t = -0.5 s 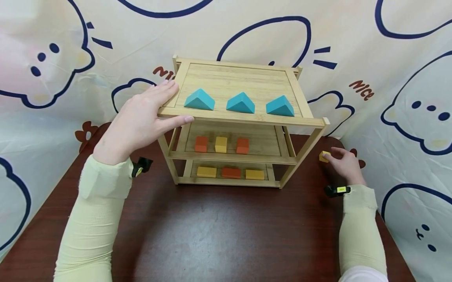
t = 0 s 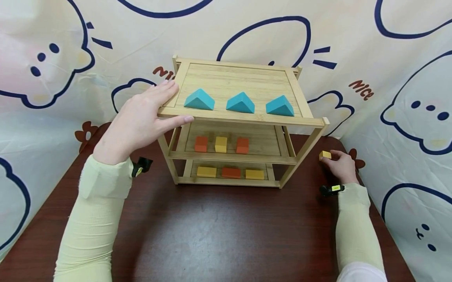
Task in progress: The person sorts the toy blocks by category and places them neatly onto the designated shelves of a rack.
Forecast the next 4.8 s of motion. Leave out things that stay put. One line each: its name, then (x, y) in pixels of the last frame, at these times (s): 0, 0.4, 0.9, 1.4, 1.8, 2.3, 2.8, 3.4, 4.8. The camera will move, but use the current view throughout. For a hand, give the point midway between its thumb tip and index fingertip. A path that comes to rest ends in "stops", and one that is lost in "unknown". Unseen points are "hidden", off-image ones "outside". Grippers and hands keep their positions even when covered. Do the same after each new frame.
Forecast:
yellow wooden cube: (325, 156) (325, 156) (325, 156) (325, 154) (325, 154) (325, 155) (325, 155) (327, 153) (335, 144)
right hand: (322, 153) (322, 153) (321, 153) (323, 151) (323, 151) (323, 152) (323, 151) (325, 151) (333, 141)

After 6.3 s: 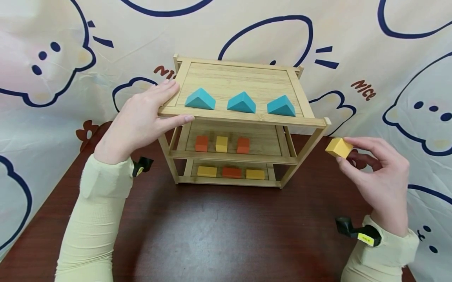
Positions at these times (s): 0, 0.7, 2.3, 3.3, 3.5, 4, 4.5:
yellow wooden cube: (339, 148) (325, 156) (273, 165) (266, 156) (265, 154) (264, 150) (263, 149)
right hand: (338, 148) (323, 158) (269, 167) (261, 155) (262, 153) (260, 150) (260, 159)

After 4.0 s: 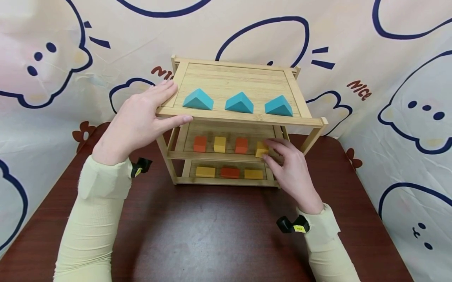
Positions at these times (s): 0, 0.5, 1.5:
right hand: (258, 149) (258, 159) (262, 156)

